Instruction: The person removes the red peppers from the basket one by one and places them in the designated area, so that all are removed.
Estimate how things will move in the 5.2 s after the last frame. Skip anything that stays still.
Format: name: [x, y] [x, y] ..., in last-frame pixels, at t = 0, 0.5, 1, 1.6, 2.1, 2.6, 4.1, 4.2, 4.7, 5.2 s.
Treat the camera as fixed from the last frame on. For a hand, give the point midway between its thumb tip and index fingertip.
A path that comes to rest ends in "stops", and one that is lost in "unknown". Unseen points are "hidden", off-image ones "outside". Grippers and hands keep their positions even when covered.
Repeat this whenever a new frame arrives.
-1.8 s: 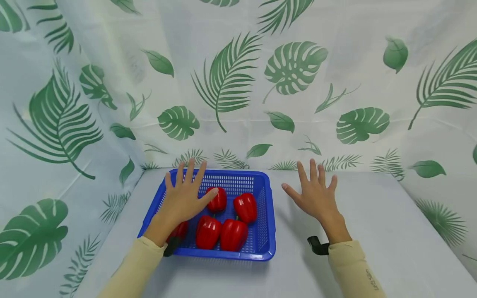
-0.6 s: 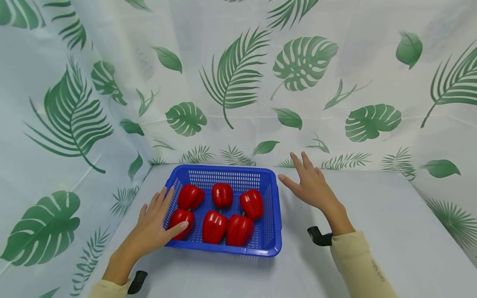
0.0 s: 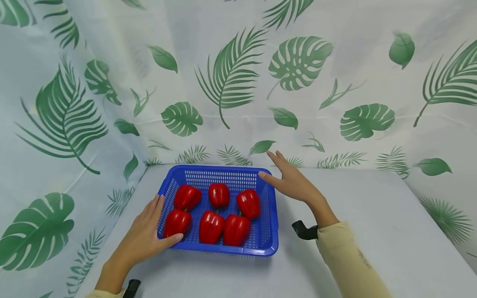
red bell pepper: [248, 204] [248, 204] [248, 204] [248, 204] [241, 202] [239, 202] [251, 187] [253, 185] [272, 179] [289, 180]
right hand: [272, 163] [255, 171] [247, 181] [245, 189] [244, 197] [242, 197] [258, 178] [261, 176] [279, 171] [297, 172]

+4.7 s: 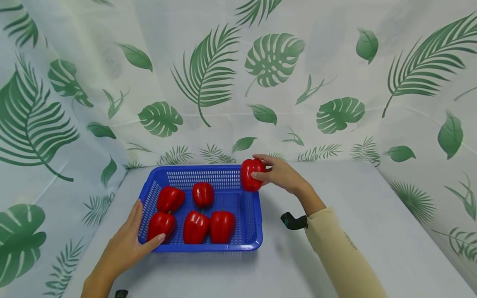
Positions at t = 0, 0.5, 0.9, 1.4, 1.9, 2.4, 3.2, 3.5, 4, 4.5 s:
red bell pepper: [253, 175] [269, 175] [277, 180] [275, 188] [271, 192] stops
right hand: [261, 166] [277, 167] [285, 173] [283, 180] [279, 184] [278, 185] [283, 163] [279, 161] [265, 162] [244, 177]

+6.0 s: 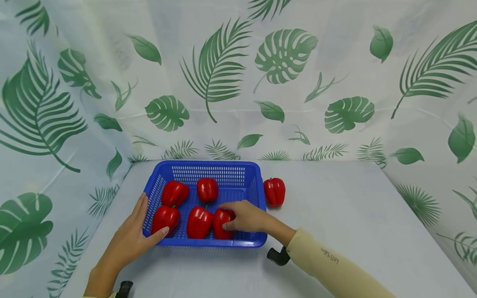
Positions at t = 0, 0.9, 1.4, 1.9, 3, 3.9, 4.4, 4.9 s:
red bell pepper: [224, 223] [223, 222] [223, 219] [232, 210] [271, 200] [284, 221] [282, 228] [282, 229]
right hand: [229, 217] [229, 215] [232, 212] [241, 202] [281, 192] [292, 211] [290, 220] [288, 221]

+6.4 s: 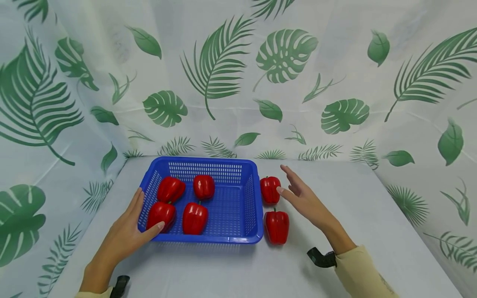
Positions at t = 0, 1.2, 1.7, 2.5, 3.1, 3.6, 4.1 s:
right hand: [286, 178] [247, 158] [228, 156] [213, 164] [213, 173] [213, 179] [212, 182]

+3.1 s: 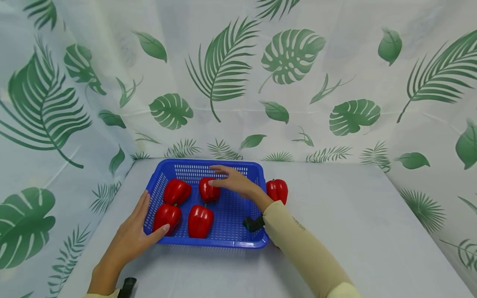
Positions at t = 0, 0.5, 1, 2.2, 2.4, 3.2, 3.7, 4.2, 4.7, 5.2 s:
red bell pepper: [209, 190] [209, 189] [209, 189] [211, 190] [213, 189] [213, 181] [220, 176] [233, 171] [249, 170] [269, 169]
right hand: [218, 176] [218, 181] [217, 184] [218, 187] [220, 185] [222, 176] [230, 171] [243, 166] [260, 165] [282, 163]

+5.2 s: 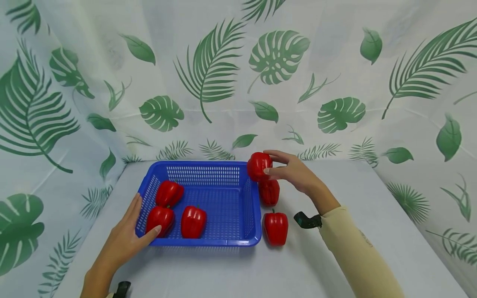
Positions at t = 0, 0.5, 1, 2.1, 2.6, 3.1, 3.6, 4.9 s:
red bell pepper: [259, 167] [282, 170] [294, 179] [295, 192] stops
right hand: [272, 162] [294, 167] [306, 175] [306, 187] [304, 190] [311, 175] [312, 160] [238, 159]

